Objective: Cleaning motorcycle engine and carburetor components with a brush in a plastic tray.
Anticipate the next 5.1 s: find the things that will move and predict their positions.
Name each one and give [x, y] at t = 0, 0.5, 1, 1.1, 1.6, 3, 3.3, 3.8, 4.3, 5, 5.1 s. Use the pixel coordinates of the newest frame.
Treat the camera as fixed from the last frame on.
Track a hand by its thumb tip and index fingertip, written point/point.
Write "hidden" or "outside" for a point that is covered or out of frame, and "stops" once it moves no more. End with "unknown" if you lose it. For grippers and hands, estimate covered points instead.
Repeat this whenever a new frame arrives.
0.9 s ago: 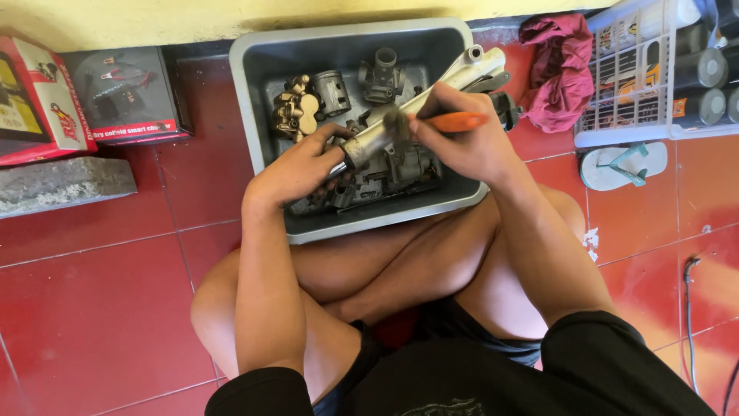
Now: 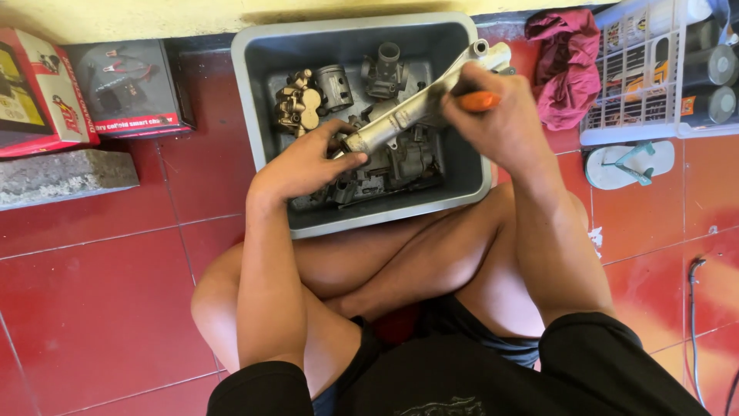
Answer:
silver motorcycle fork leg with black brake caliper: [379, 132] [379, 132] [380, 129] [381, 129] [380, 129] [379, 132] [381, 128] [379, 126] [388, 142] [396, 150] [396, 146]
orange-handled brush: [464, 104] [535, 61] [483, 85] [506, 59] [472, 70] [466, 102] [505, 87] [535, 41] [529, 25] [531, 24] [534, 20]
left hand: [366, 155]/[356, 134] [368, 152]/[350, 137] [369, 152]/[351, 135] [368, 152]/[351, 135] [368, 152]/[350, 136] [368, 154]/[347, 134] [381, 160]/[354, 123] [370, 157]/[361, 154] [380, 171]/[375, 160] [392, 180]/[385, 157] [386, 177]/[382, 153]
right hand: [442, 102]/[468, 109] [512, 59]/[514, 58] [463, 82]/[476, 84] [481, 62]/[493, 59] [461, 74]/[474, 66] [452, 103]/[468, 109] [474, 80]/[485, 79] [513, 42]/[516, 28] [512, 21]/[514, 3] [520, 6]/[517, 11] [525, 3]/[518, 9]

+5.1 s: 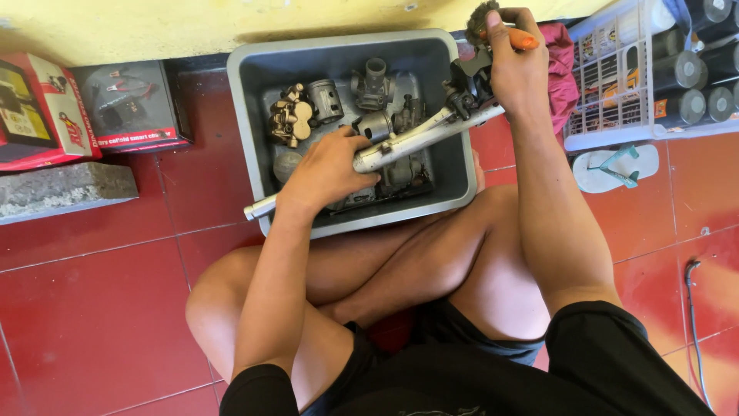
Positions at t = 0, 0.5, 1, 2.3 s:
orange-handled brush: [503, 32] [503, 27] [485, 56] [453, 108]
left hand: [374, 180]/[370, 159] [374, 171]/[362, 152] [378, 164]/[370, 130] [373, 163]/[370, 130]
right hand: [493, 17]/[489, 23] [487, 12]/[489, 12] [463, 67]/[460, 68] [439, 109]/[439, 106]

